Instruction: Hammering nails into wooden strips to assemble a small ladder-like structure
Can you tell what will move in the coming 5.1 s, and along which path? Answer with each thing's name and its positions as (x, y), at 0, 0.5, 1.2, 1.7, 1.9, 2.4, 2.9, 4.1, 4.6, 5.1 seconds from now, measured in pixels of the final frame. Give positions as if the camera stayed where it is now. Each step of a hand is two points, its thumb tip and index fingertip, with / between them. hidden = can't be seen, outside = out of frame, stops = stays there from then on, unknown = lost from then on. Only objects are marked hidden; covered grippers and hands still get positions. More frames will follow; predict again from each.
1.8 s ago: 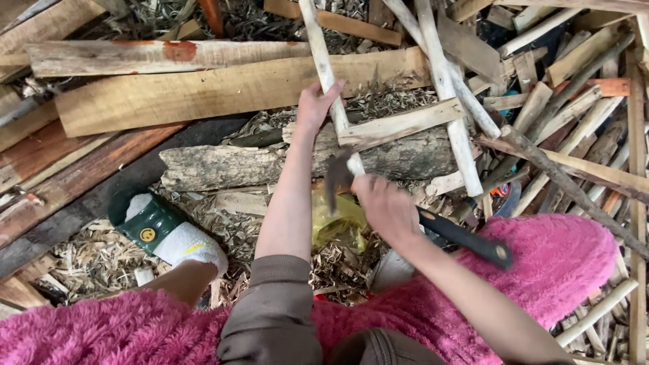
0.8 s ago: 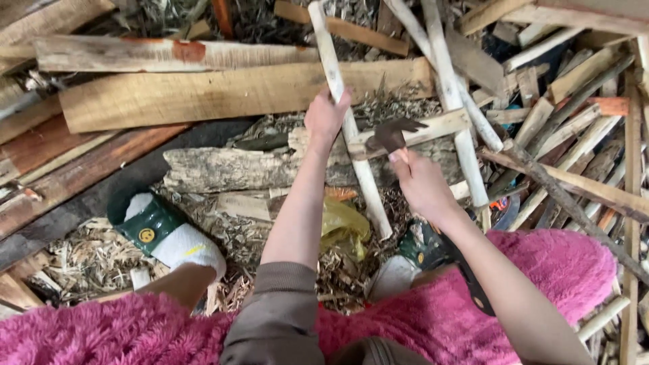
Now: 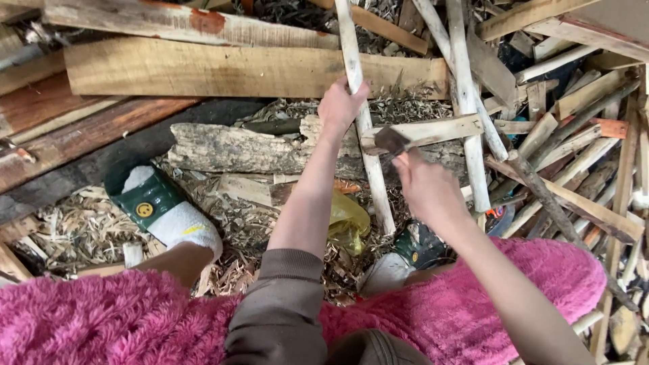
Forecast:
claw hammer with black grip: (434, 201) (447, 193) (441, 200) (409, 222) (399, 221) (433, 211) (456, 206) (453, 204) (412, 223) (417, 211)
right hand: (399, 157)/(410, 160) (403, 153)/(414, 165) (405, 167)/(400, 173) (375, 186)/(380, 194) (364, 184)/(372, 193) (423, 156)/(414, 171) (436, 152)/(431, 165) (422, 138)/(413, 146) (384, 186)/(392, 191) (385, 181)/(380, 193)

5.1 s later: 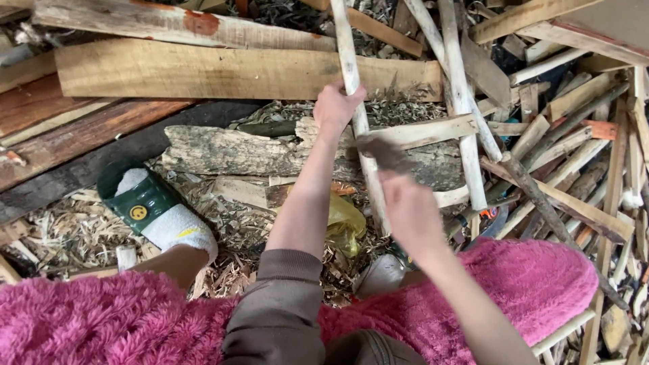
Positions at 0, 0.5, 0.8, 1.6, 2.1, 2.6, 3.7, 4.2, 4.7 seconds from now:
claw hammer with black grip: (416, 215) (441, 188) (420, 199) (419, 204) (486, 224) (441, 224) (462, 249) stops
H-shaped wooden ladder frame: (418, 134) (412, 137) (413, 134) (427, 122) (416, 116) (401, 115) (412, 126) (417, 132) (420, 131)
left hand: (366, 89)/(354, 88) (361, 90)/(350, 88) (360, 89)/(350, 90) (350, 125)/(350, 141) (361, 174)/(347, 159) (361, 169)/(341, 157) (349, 145)/(363, 168) (359, 141)/(367, 164) (355, 143)/(364, 167)
right hand: (385, 185)/(380, 197) (409, 156)/(392, 160) (382, 166)/(394, 182) (429, 153)/(410, 164) (471, 172)/(467, 173) (453, 201)/(452, 200) (372, 144)/(376, 139) (370, 151)/(377, 152) (367, 144)/(377, 146)

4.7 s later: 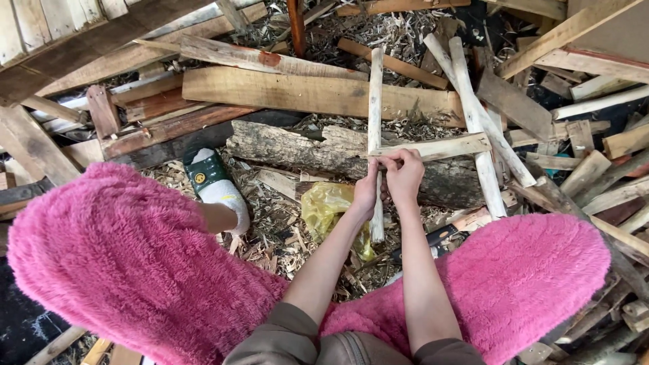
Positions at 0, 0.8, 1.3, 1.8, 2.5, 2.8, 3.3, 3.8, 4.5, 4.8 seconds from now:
H-shaped wooden ladder frame: (430, 150) (429, 159) (429, 151) (427, 150) (419, 159) (422, 164) stops
left hand: (373, 160)/(384, 182) (373, 169)/(382, 191) (375, 161)/(382, 177) (376, 159)/(383, 178) (366, 158)/(373, 179) (368, 161)/(373, 183) (357, 161)/(352, 173) (404, 181)/(411, 173) (364, 140)/(359, 139) (368, 151)/(367, 148)
right hand: (379, 159)/(387, 160) (419, 149)/(423, 150) (392, 159)/(395, 152) (440, 155)/(443, 147) (446, 225)/(444, 216) (450, 235)/(445, 228) (415, 189)/(412, 183) (412, 173)/(418, 174) (464, 221)/(461, 227) (439, 223)/(444, 226)

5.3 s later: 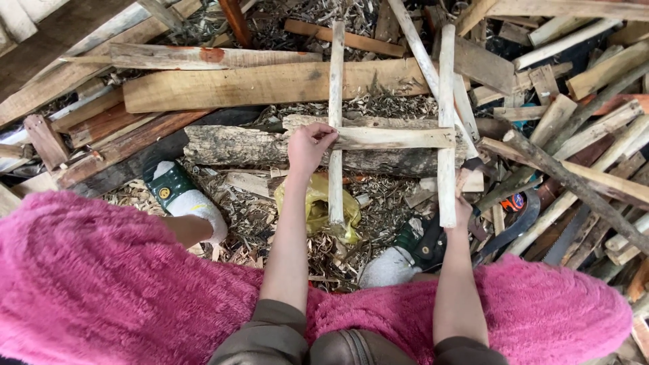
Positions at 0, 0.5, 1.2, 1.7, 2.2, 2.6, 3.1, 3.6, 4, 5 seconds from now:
claw hammer with black grip: (448, 208) (521, 213) (402, 298) (305, 307) (311, 232) (261, 221) (251, 216) (251, 214) (248, 217) (220, 220)
right hand: (446, 188)/(449, 192) (532, 188)/(533, 180) (530, 179)/(518, 171) (422, 160)/(419, 150) (367, 147)/(376, 129) (330, 157)/(340, 131) (332, 154)/(345, 129) (337, 150)/(349, 125) (332, 148)/(340, 126) (383, 130)/(377, 136)

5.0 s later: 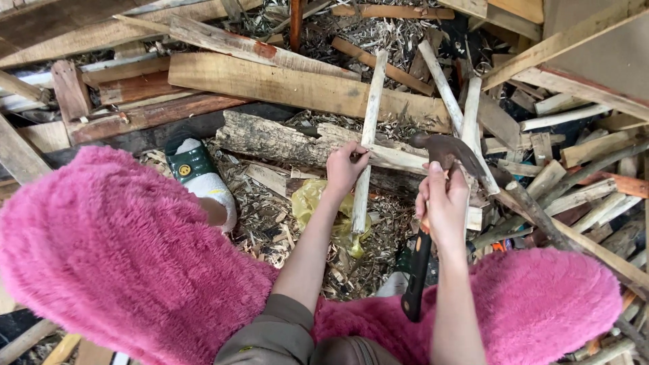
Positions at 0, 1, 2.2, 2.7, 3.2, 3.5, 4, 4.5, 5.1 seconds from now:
claw hammer with black grip: (427, 223) (409, 198) (409, 209) (404, 217) (405, 215) (407, 213) (402, 215) (406, 215) (412, 217)
left hand: (369, 155)/(366, 151) (368, 149)/(361, 148) (374, 156)/(367, 153) (372, 159)/(365, 156) (373, 162)/(367, 156) (372, 158)/(366, 156) (371, 160)/(366, 155) (372, 160)/(367, 158) (353, 145)/(350, 143)
right hand: (440, 164)/(429, 168) (380, 147)/(386, 163) (376, 148)/(381, 170) (372, 158)/(380, 186) (372, 154)/(384, 177) (376, 150)/(382, 171) (371, 153)/(375, 175) (377, 152)/(392, 176) (392, 151)/(394, 163)

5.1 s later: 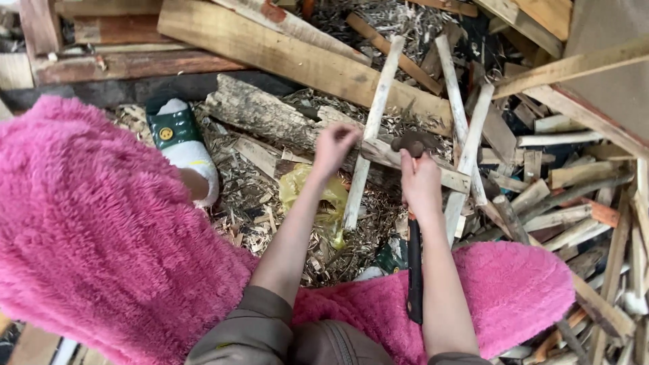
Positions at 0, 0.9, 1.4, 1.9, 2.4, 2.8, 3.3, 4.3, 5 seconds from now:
claw hammer with black grip: (414, 223) (412, 219) (411, 218) (411, 214) (413, 215) (413, 215) (422, 215) (426, 212) (415, 214)
H-shaped wooden ladder frame: (416, 166) (429, 172) (434, 173) (437, 173) (439, 174) (437, 173) (438, 173) (438, 170) (434, 175)
left hand: (363, 136)/(360, 134) (378, 183)/(372, 182) (370, 183)/(363, 179) (358, 141)/(351, 136) (375, 155)/(373, 149) (373, 148)/(370, 144) (366, 160)/(361, 157) (376, 153)/(375, 150) (367, 162)/(363, 156)
right hand: (404, 151)/(404, 164) (397, 167)/(418, 165) (399, 164)/(422, 165) (400, 165)/(423, 165) (400, 165)/(424, 164) (401, 166)/(424, 165) (403, 168)/(426, 166) (402, 164)/(424, 169) (398, 168)/(420, 169)

